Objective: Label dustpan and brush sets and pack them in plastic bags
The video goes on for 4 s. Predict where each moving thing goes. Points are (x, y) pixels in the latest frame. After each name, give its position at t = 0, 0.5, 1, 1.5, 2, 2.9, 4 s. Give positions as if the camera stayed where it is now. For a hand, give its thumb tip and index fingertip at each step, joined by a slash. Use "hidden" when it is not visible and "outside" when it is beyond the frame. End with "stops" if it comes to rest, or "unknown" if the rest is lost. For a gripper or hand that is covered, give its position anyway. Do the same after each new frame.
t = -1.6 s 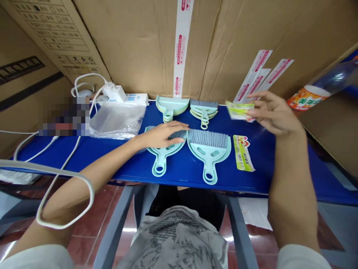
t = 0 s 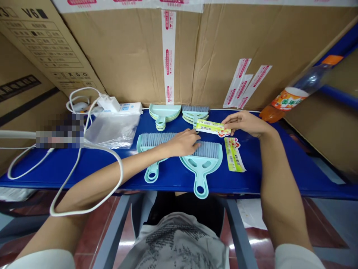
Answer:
yellow-green label card: (213, 128) (210, 131) (208, 136) (203, 145) (206, 143) (199, 139) (207, 143)
left hand: (199, 144)/(200, 142) (192, 137)/(200, 140) (192, 136)/(203, 141) (192, 137)/(201, 139) (198, 141)/(205, 136) (191, 136)/(197, 136) (195, 140)/(208, 142)
right hand: (221, 129)/(221, 127) (217, 132)/(218, 130) (212, 135)/(212, 134) (209, 143)/(208, 143) (207, 139)/(206, 138) (218, 147)/(210, 146) (208, 129)/(207, 132)

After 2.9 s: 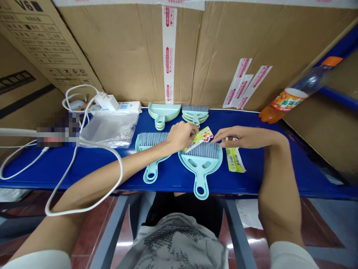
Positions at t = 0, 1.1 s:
yellow-green label card: (199, 139) (207, 143)
left hand: (191, 136)/(197, 135) (195, 139)/(208, 142)
right hand: (219, 147)/(210, 146) (208, 129)/(207, 132)

